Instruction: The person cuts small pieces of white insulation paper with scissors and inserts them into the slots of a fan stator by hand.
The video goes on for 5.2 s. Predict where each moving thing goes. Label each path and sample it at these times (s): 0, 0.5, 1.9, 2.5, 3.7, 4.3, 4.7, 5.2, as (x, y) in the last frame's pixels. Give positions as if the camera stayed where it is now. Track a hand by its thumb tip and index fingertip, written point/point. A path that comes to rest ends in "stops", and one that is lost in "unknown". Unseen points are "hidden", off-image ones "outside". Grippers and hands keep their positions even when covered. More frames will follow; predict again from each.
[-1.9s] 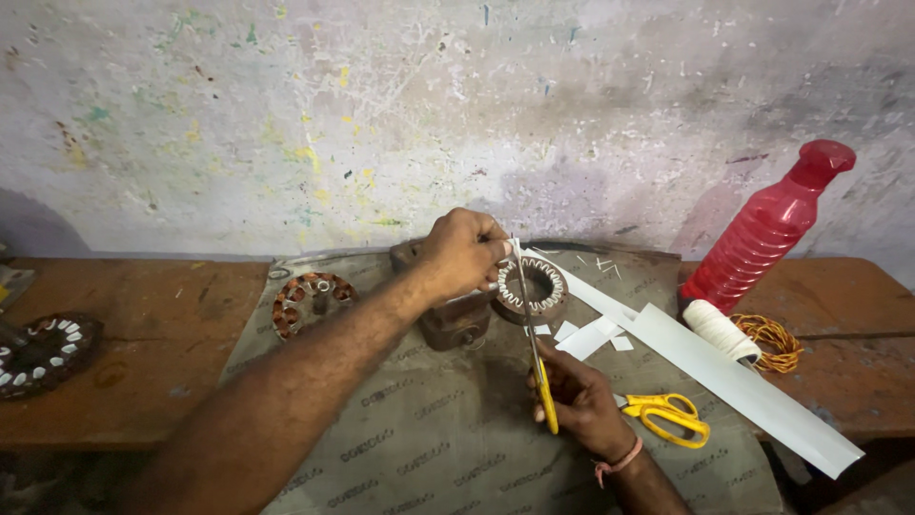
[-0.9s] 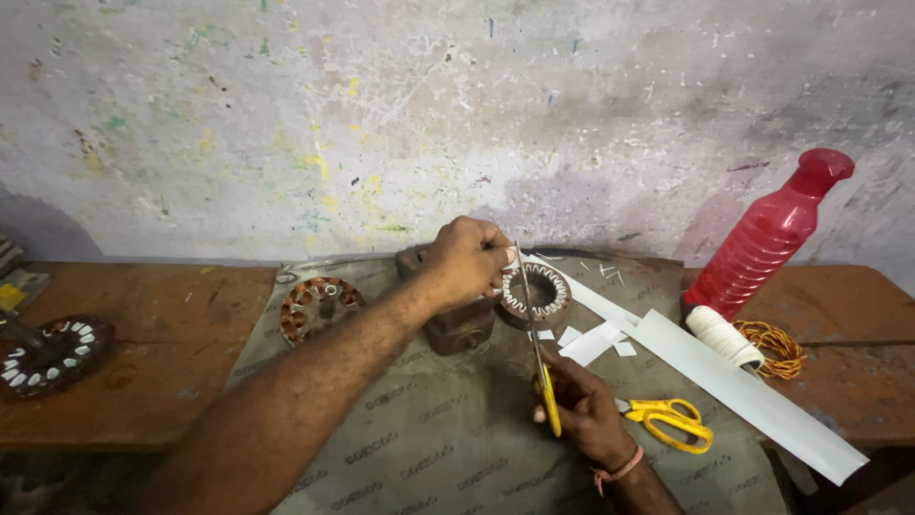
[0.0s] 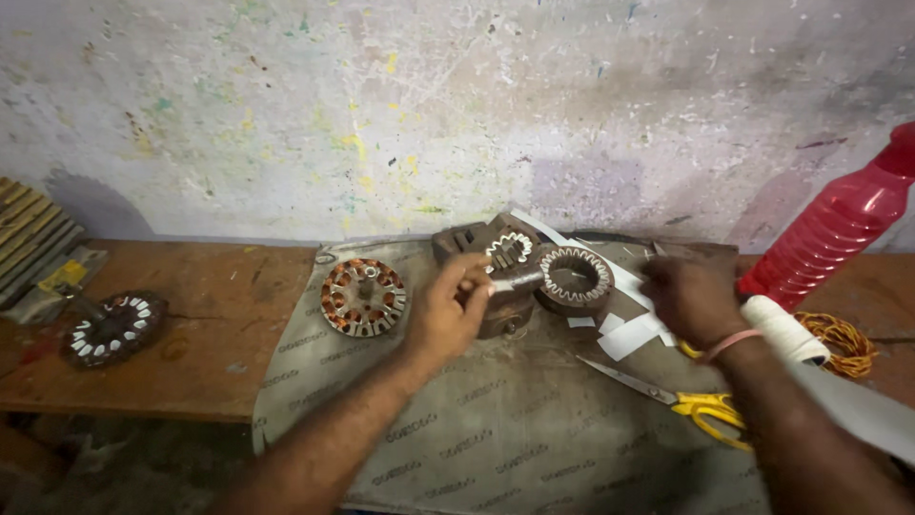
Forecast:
large yellow-handled scissors with dark blades: (686, 329) (687, 317) (687, 317) (687, 317) (695, 312) (577, 354) stops
small piece of white insulation paper: (486, 288) (505, 282) (497, 264) hidden (553, 278) (545, 243) stops
left hand: (488, 289)/(488, 259) (476, 311)/(464, 283) (476, 327)/(476, 318) (473, 324)/(473, 314) (554, 273)/(549, 282) (544, 237)/(545, 243) stops
right hand: (636, 292)/(633, 273) (517, 296)/(518, 287) (510, 277)/(504, 258) (495, 284)/(496, 261) (691, 324)/(711, 303) (581, 418)/(576, 340) (576, 411)/(578, 340) (574, 407)/(577, 339)

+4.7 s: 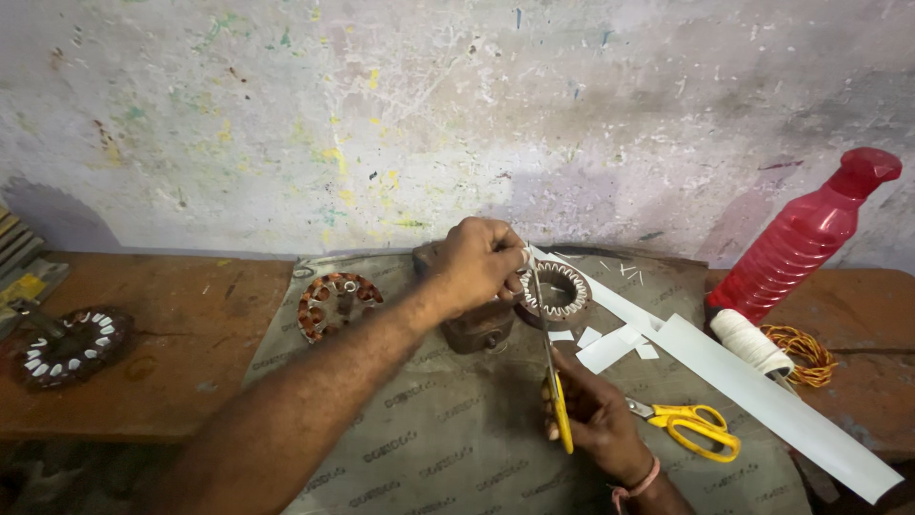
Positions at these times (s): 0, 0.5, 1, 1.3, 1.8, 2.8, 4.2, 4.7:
large yellow-handled scissors with dark blades: (552, 366) (552, 366) (556, 367) (663, 313) (666, 338) stops
yellow-handled scissors with shiny blades: (663, 416) (663, 416) (663, 416) (663, 416) (663, 416) (663, 416) (663, 416) (649, 387)
small piece of white insulation paper: (525, 259) (525, 259) (523, 261) (512, 319) (546, 362) (554, 376) stops
left hand: (521, 253)/(523, 257) (521, 253)/(521, 260) (518, 256)/(519, 261) (513, 322)/(524, 310) (545, 355)/(541, 351) (548, 366)/(552, 338) (542, 365)/(551, 358) (548, 373)/(546, 358)
right hand: (553, 425)/(555, 354) (551, 421)/(554, 354) (554, 423)/(557, 358) (658, 331)/(673, 329) (596, 367)/(595, 355) (560, 369)/(555, 355) (582, 387)/(569, 370) (638, 376)/(637, 374)

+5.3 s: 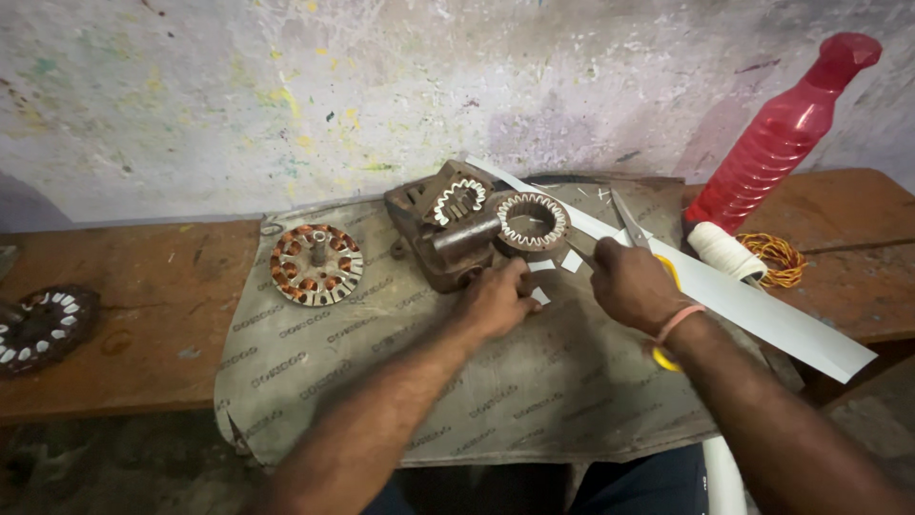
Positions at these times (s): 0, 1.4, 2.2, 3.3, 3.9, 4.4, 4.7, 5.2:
yellow-handled scissors with shiny blades: (632, 309) (648, 325) stops
small piece of white insulation paper: (539, 298) (546, 297) (544, 294) (548, 289) (548, 286) (540, 271) (515, 279) (479, 282)
left hand: (537, 305)/(527, 281) (533, 306)/(533, 275) (523, 291)/(537, 247) (533, 288)/(539, 269) (539, 276)/(546, 270) (515, 277)/(521, 249) (508, 278)/(507, 271) (472, 281)/(470, 279)
right hand: (597, 268)/(601, 262) (557, 293)/(562, 286) (561, 310)/(551, 290) (569, 321)/(552, 304) (570, 313)/(570, 305) (548, 273)/(547, 266) (531, 282)/(527, 276) (485, 299)/(475, 270)

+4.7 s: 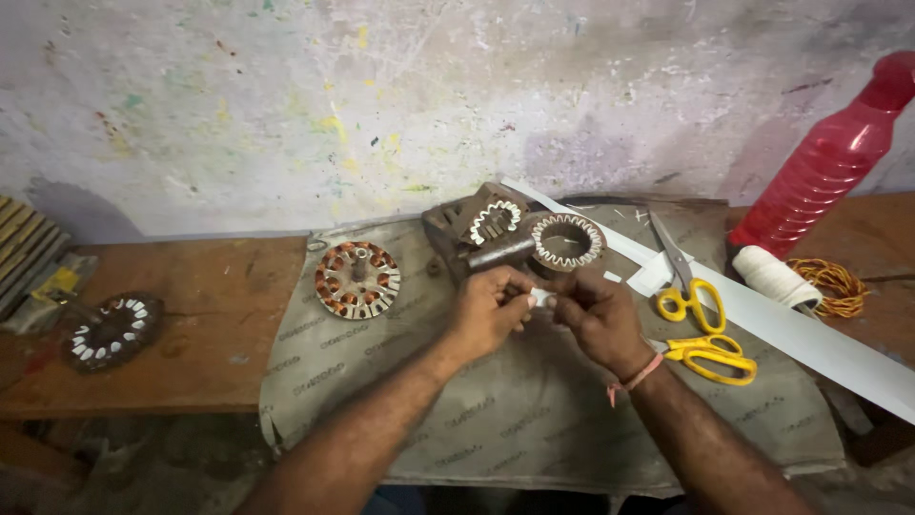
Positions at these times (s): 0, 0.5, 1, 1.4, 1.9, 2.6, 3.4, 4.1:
large yellow-handled scissors with dark blades: (682, 282) (682, 282) (688, 274) (682, 286) (569, 313) (548, 310) stops
small piece of white insulation paper: (540, 299) (504, 300) (499, 293) (509, 267) (508, 219) (519, 217) stops
left hand: (533, 297)/(533, 290) (499, 299)/(496, 297) (494, 291)/(488, 290) (511, 270)/(504, 261) (513, 219)/(514, 222) (524, 218)/(518, 224) stops
right hand: (557, 302)/(553, 296) (509, 317)/(500, 288) (686, 296)/(709, 283) (685, 291)/(695, 270) (577, 376)/(563, 302) (549, 363)/(548, 295) (551, 368)/(550, 298) (554, 365)/(551, 302)

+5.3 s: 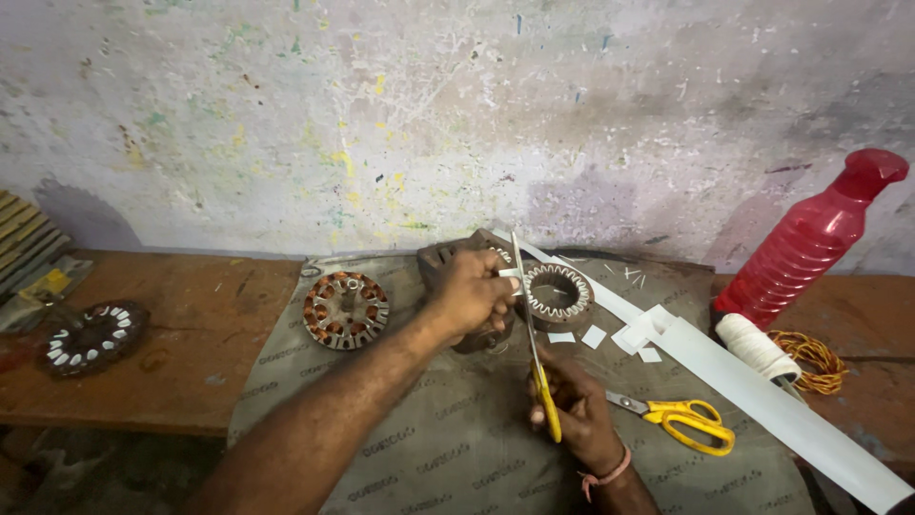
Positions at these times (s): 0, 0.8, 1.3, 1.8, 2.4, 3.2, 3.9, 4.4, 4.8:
large yellow-handled scissors with dark blades: (538, 363) (664, 337) stops
small piece of white insulation paper: (510, 279) (478, 304) (476, 316) (462, 331) (489, 306) hidden hidden hidden hidden
left hand: (514, 284)/(506, 289) (474, 306)/(472, 299) (464, 317)/(466, 310) (463, 333)/(463, 327) (456, 315)/(456, 314) (484, 273)/(501, 262) stops
right hand: (533, 413)/(535, 351) (662, 349)/(675, 341) (526, 348)/(522, 307) (471, 349)/(461, 323) (485, 318)/(489, 314) (497, 287)/(502, 290) (484, 289)/(485, 280) (486, 291)/(501, 291) (476, 299)/(491, 292)

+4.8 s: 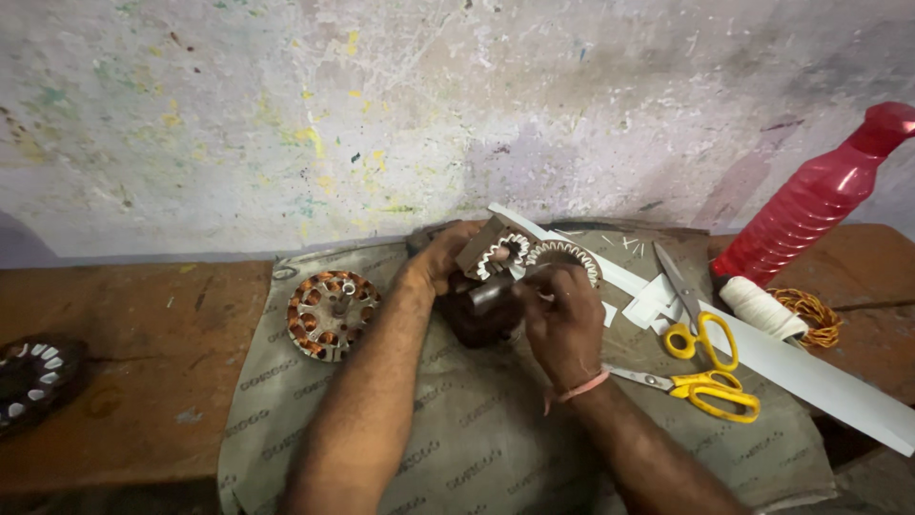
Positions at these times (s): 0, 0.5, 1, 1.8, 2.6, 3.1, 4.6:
left hand: (500, 253)/(514, 241) (486, 239)/(502, 247) (481, 230)/(498, 243) (473, 230)/(486, 232) (455, 235)/(482, 227) (471, 229)/(490, 233) (460, 227)/(475, 229)
right hand: (508, 293)/(526, 284) (517, 280)/(523, 279) (516, 276)/(523, 280) (524, 316)/(521, 279) (525, 315)/(530, 270) (524, 323)/(521, 271) (523, 307)/(521, 266)

